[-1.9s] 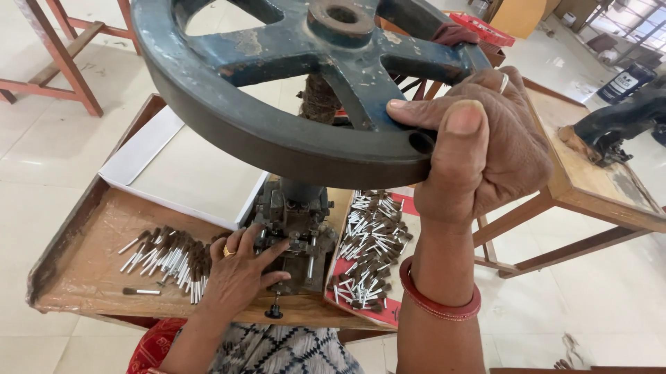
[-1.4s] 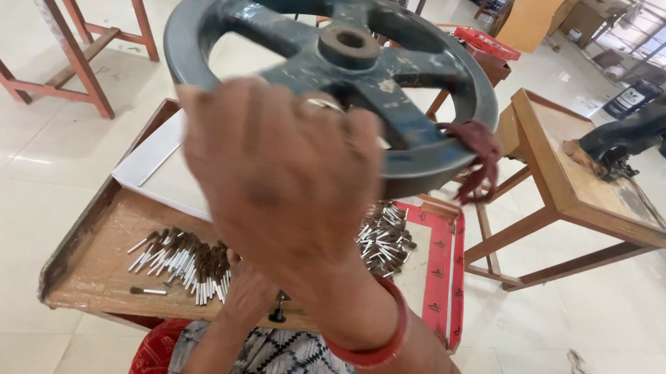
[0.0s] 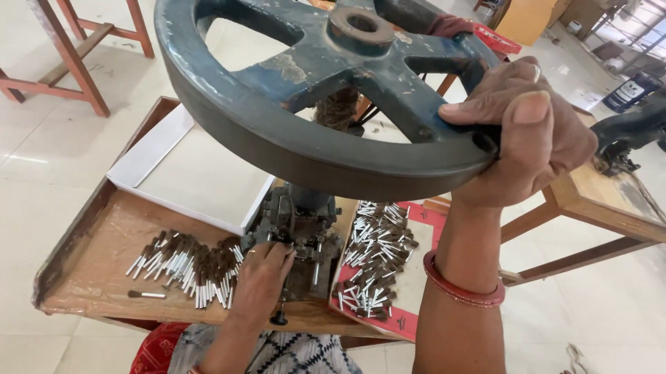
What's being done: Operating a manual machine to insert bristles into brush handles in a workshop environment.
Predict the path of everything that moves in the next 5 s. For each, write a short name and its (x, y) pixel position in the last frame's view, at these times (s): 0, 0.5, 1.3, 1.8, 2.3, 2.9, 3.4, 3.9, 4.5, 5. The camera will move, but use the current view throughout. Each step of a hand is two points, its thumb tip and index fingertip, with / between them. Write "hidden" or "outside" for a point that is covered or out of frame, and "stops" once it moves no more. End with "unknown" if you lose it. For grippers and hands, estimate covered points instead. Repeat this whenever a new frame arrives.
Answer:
blue spoked press flywheel: (358, 39) (370, 38) (351, 40) (357, 43) (363, 40) (393, 47) (367, 43) (353, 36) (364, 36) (370, 28)
small brush with metal ferrule: (290, 247) (300, 249) (352, 274) hidden hidden hidden hidden hidden hidden hidden
small brush with metal ferrule: hidden hidden hidden (138, 274) (294, 247) (330, 258) (360, 268) hidden hidden hidden
small brush with metal ferrule: hidden hidden hidden hidden (148, 239) (148, 239) (148, 239) (128, 258) (307, 241) (309, 245)
left hand: (291, 256)/(284, 251) (303, 281)/(293, 251) (333, 278)/(328, 270) (152, 274)/(146, 270) (302, 267)/(285, 244) (300, 267)/(299, 247) (335, 277)/(344, 267) (144, 259)/(135, 259) (307, 275)/(285, 242) (303, 289)/(292, 248)
right hand: (539, 117)/(477, 115) (531, 118)/(458, 128) (511, 111)/(445, 123) (449, 149)/(437, 124) (511, 110)/(446, 118) (279, 96)/(304, 132) (534, 103)/(462, 113) (489, 115)/(441, 115) (533, 105)/(460, 114) (543, 102)/(468, 118)

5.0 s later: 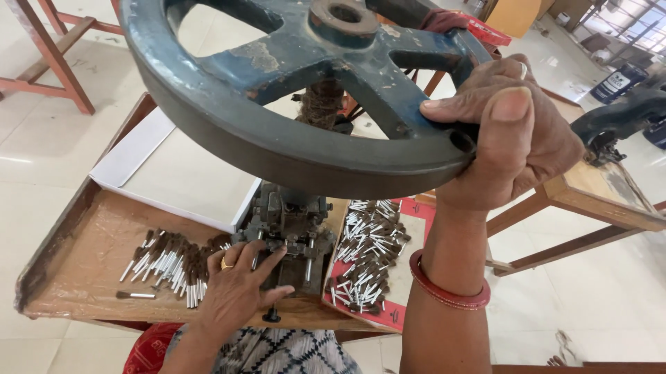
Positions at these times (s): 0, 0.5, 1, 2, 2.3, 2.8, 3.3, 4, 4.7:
blue spoked press flywheel: (342, 29) (288, 37) (349, 48) (355, 46) (346, 29) (324, 39) (333, 44) (360, 52) (360, 41)
small brush with metal ferrule: hidden hidden hidden hidden hidden hidden (163, 240) (227, 255) (296, 250)
left hand: (291, 293)/(280, 251) (284, 271)/(275, 253) (224, 266)/(213, 275) (298, 279)/(280, 240) (290, 280)/(281, 250) (294, 268)/(296, 256) (172, 239)/(169, 230) (216, 262)/(214, 255) (296, 288)/(286, 248)
right hand: (515, 103)/(445, 120) (336, 139)/(319, 133) (482, 114)/(430, 122) (482, 116)/(430, 120) (466, 112)/(415, 129) (445, 126)/(403, 150) (426, 167)/(429, 111) (444, 146)/(428, 133) (479, 122)/(421, 129)

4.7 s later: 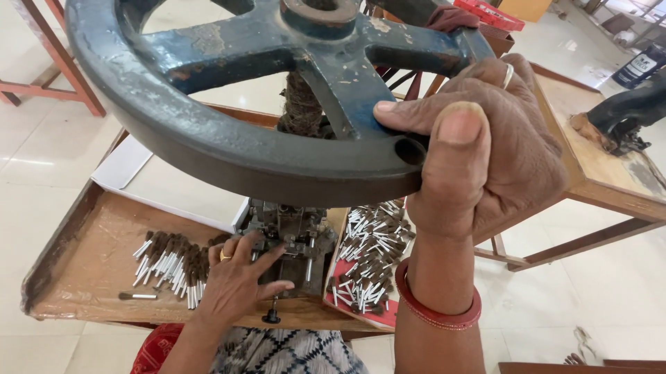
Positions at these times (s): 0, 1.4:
left hand: (291, 288)/(280, 247) (131, 249)/(126, 251)
right hand: (459, 116)/(401, 124) (475, 116)/(434, 119)

